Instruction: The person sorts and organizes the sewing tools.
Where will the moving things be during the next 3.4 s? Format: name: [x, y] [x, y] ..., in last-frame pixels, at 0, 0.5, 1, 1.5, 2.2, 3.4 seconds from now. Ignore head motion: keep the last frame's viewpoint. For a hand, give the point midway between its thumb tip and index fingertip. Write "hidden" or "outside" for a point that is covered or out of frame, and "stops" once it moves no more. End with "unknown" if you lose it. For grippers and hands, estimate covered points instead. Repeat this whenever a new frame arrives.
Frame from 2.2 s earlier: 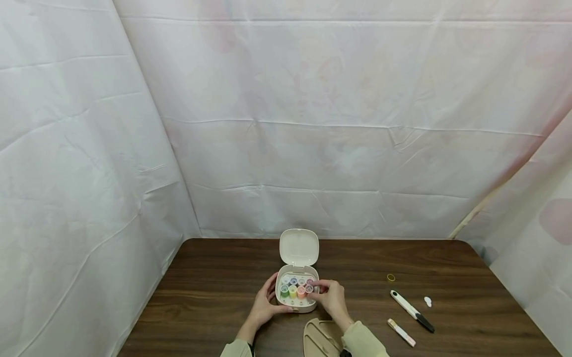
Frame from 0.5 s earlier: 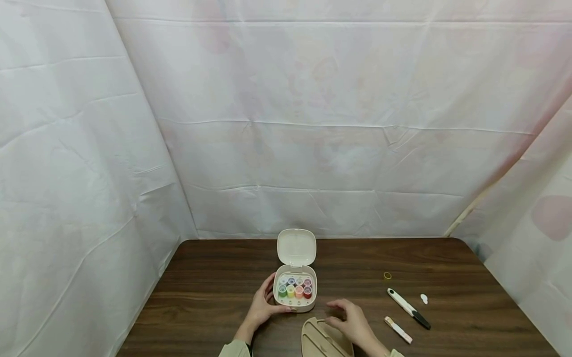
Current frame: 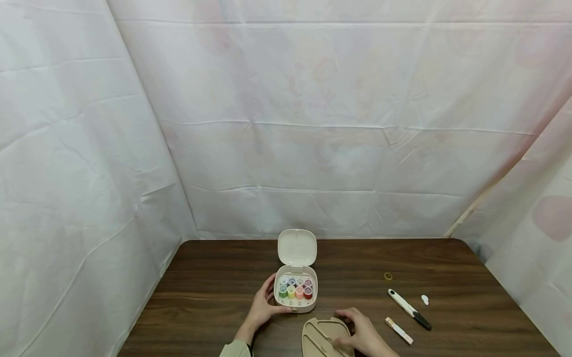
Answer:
beige divided tray: [326, 339] [327, 339] [327, 339] [324, 340] [314, 327] [295, 289]
right hand: [333, 330] [334, 337] [335, 337] [333, 337] [326, 317] [305, 284]

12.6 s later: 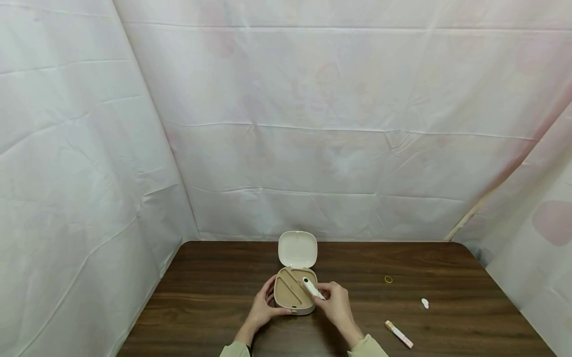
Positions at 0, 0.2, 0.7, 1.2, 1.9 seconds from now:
white and black thread snips: [316, 293] [313, 291] [304, 286] [299, 285] [295, 283]
right hand: [314, 296] [310, 294] [302, 289] [295, 288] [290, 287]

